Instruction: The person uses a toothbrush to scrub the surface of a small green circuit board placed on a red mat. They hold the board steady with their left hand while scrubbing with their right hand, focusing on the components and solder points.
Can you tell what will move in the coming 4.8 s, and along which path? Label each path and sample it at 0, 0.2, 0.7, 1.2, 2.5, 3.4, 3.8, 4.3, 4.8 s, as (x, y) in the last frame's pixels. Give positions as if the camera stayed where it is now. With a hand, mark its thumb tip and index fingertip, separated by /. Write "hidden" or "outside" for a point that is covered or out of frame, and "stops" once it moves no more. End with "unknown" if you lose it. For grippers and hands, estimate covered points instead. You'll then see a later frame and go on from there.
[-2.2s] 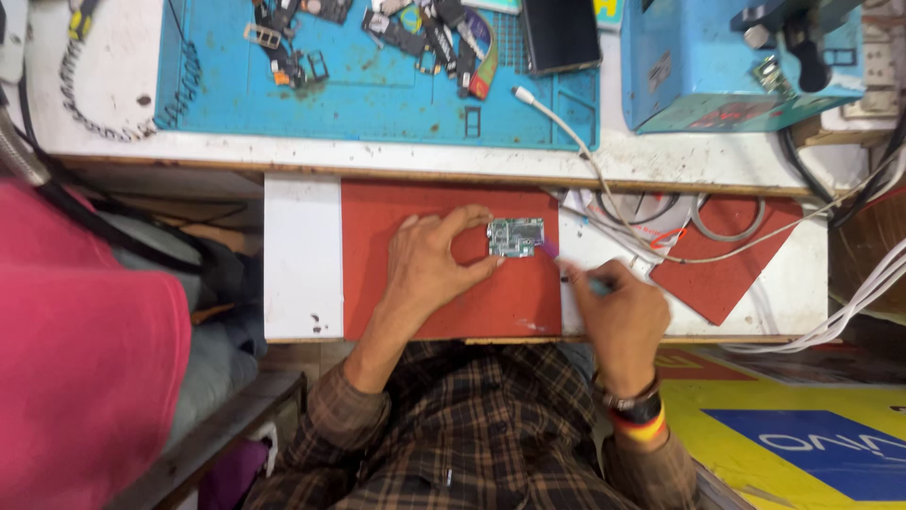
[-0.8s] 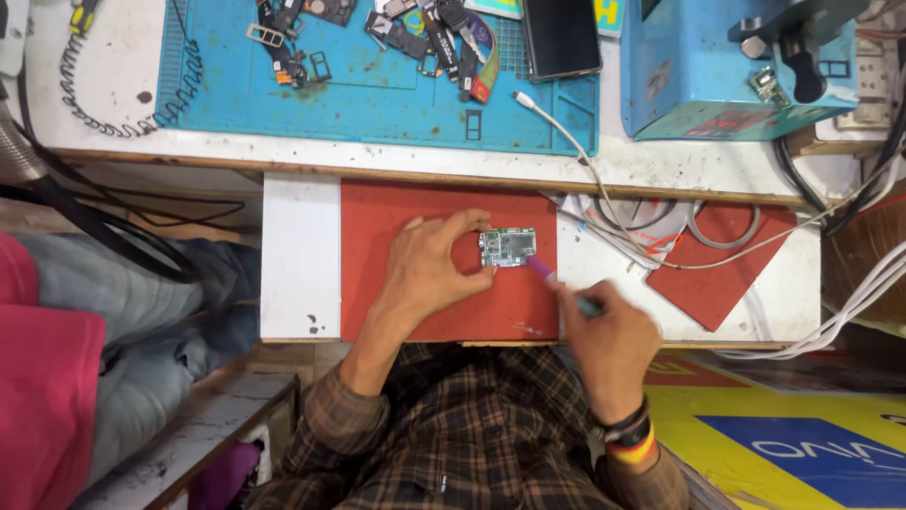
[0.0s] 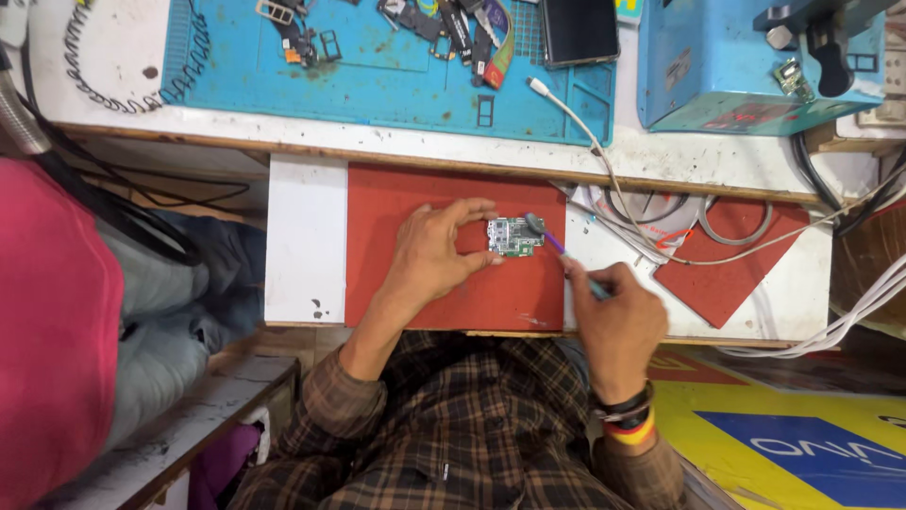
purple and teal toothbrush: (568, 259) (566, 255) (570, 255) (564, 258) (547, 278) (574, 255) (538, 276) (537, 263) (540, 284)
left hand: (500, 259)/(489, 203) (498, 261)/(485, 205) (496, 258)/(486, 208) (496, 259)/(486, 216) (498, 270)/(487, 225) (493, 263)/(482, 226) (496, 269)/(481, 228) (499, 267)/(480, 206) (500, 269)/(487, 199)
right hand: (570, 265)/(594, 287) (570, 259)/(594, 284) (574, 259)/(595, 280) (567, 261)/(592, 281) (554, 283)/(577, 296) (580, 260)/(601, 280) (544, 281)/(570, 295) (541, 270)/(573, 289) (543, 288)/(573, 308)

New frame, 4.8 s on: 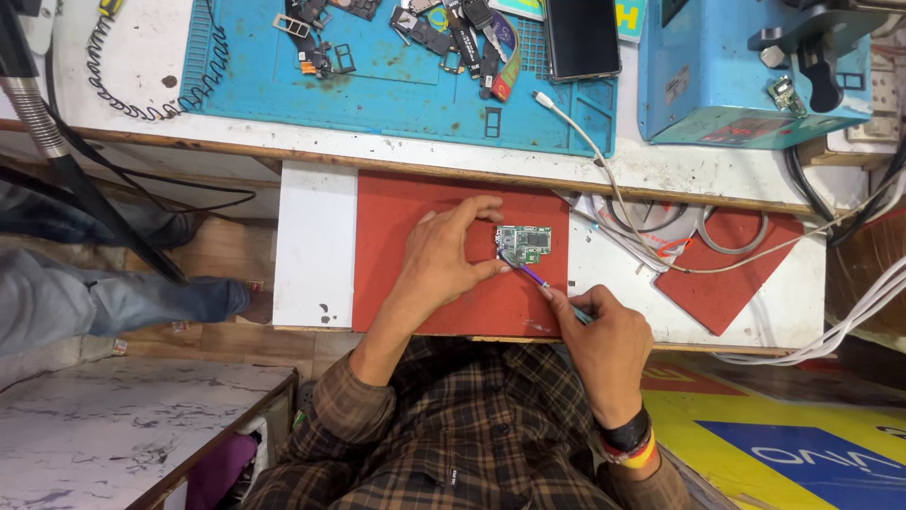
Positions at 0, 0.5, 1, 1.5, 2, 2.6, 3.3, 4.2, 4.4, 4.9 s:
purple and teal toothbrush: (546, 288) (560, 260) (569, 273) (547, 283) (535, 279) (563, 274) (544, 281) (565, 278) (543, 284) (548, 272)
left hand: (508, 272)/(496, 202) (508, 270)/(497, 202) (506, 270)/(495, 203) (504, 272)/(493, 214) (507, 270)/(495, 221) stops
right hand: (549, 292)/(579, 312) (561, 262)/(593, 285) (568, 272)/(598, 291) (552, 286)/(579, 301) (538, 285)/(566, 299) (567, 280)/(593, 300) (549, 286)/(578, 303) (566, 280)/(590, 300) (548, 288)/(573, 304) (552, 278)/(580, 297)

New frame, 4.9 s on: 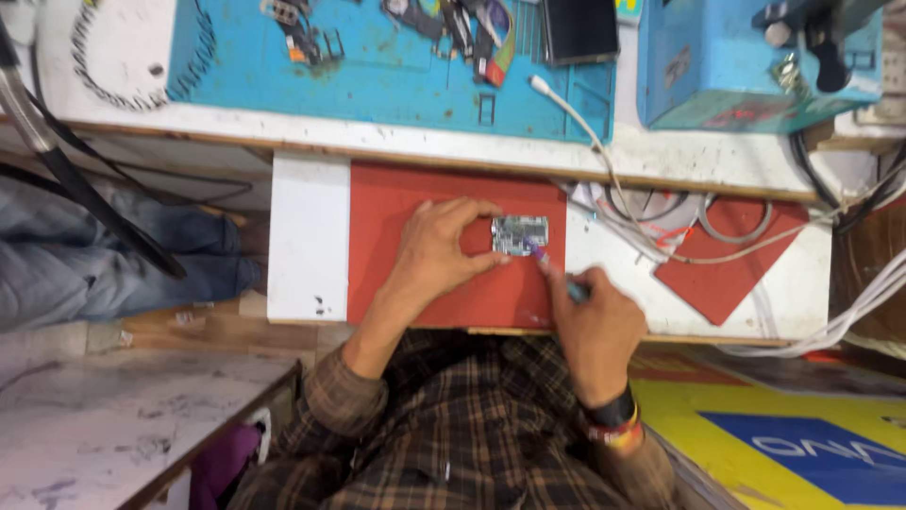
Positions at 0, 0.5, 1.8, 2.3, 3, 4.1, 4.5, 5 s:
purple and teal toothbrush: (546, 262) (569, 251) (548, 266) (560, 250) (561, 249) (539, 270) (560, 263) (562, 257)
left hand: (503, 259)/(493, 215) (501, 264)/(491, 219) (502, 263)/(491, 214) (502, 266)/(485, 193) (505, 263)/(488, 193) (502, 262)/(486, 195) (506, 262)/(491, 205) (510, 257)/(494, 202)
right hand: (550, 268)/(578, 288) (572, 254)/(600, 276) (549, 269)/(580, 283) (563, 251)/(588, 262) (564, 250)/(589, 271) (543, 275)/(571, 284) (559, 268)/(588, 285) (565, 262)/(591, 283)

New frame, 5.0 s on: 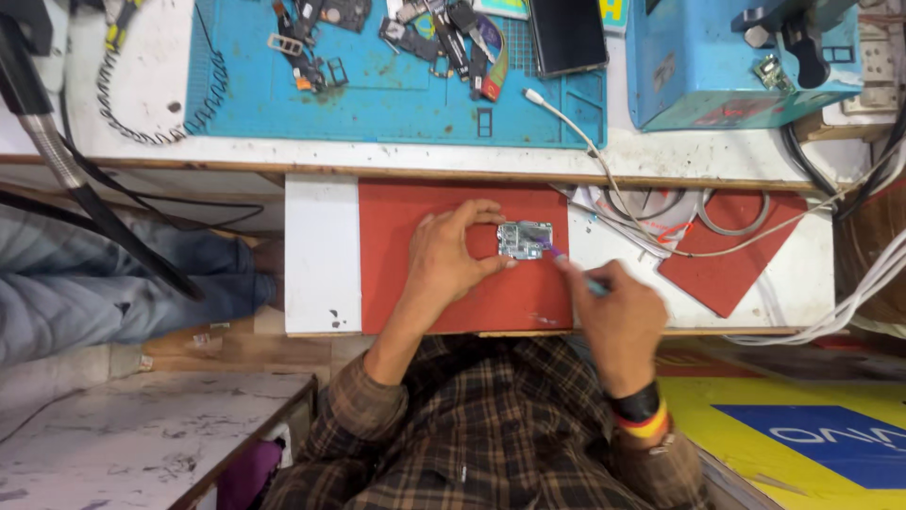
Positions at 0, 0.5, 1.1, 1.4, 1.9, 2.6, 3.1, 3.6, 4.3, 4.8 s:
purple and teal toothbrush: (562, 261) (572, 256) (559, 271) (548, 275) (558, 271) (572, 260) (566, 260) (554, 260) (547, 266) (530, 287)
left hand: (511, 263)/(493, 209) (509, 259)/(491, 206) (509, 263)/(492, 210) (508, 261)/(493, 209) (510, 262)/(495, 210) (509, 262)/(493, 209) (508, 265)/(492, 210) (584, 410)/(566, 322) (613, 430)/(603, 344) (624, 439)/(620, 351)
right hand: (566, 264)/(593, 285) (572, 260)/(599, 278) (558, 275)/(587, 290) (551, 279)/(579, 292) (556, 275)/(587, 291) (573, 263)/(601, 286) (566, 263)/(596, 288) (556, 264)/(582, 281) (549, 270)/(577, 287) (532, 289)/(558, 304)

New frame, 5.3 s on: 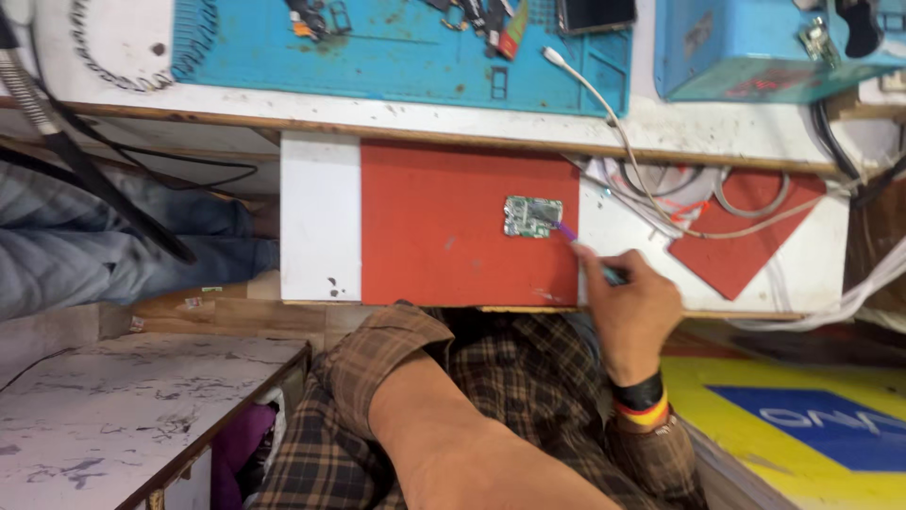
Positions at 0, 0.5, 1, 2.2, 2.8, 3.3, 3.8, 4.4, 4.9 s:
purple and teal toothbrush: (578, 245) (574, 281) (580, 284) (568, 295) (586, 282) (592, 282) (574, 293) (570, 291) (566, 282)
left hand: (636, 449)/(645, 369) (581, 388)/(596, 334) (510, 279)/(508, 235) (514, 282)/(502, 236) stops
right hand: (583, 254)/(605, 272) (582, 301)/(599, 310) (584, 289)/(607, 312) (570, 298)/(596, 322) (590, 286)/(614, 303) (595, 282)/(621, 300) (576, 292)/(600, 308) (567, 295)/(595, 312) (568, 287)/(593, 305)

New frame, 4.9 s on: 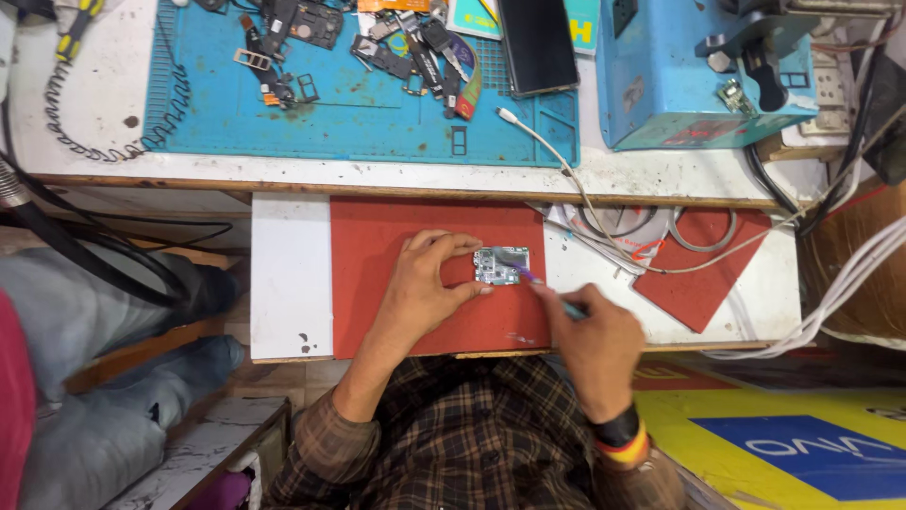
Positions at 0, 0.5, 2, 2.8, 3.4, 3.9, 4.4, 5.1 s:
right hand: (541, 289)/(567, 305) (560, 286)/(586, 304) (557, 294)/(580, 309) (551, 293)/(575, 309) (532, 301)/(561, 316) (549, 296)/(576, 314) (559, 291)/(584, 307) (549, 297)/(572, 308)

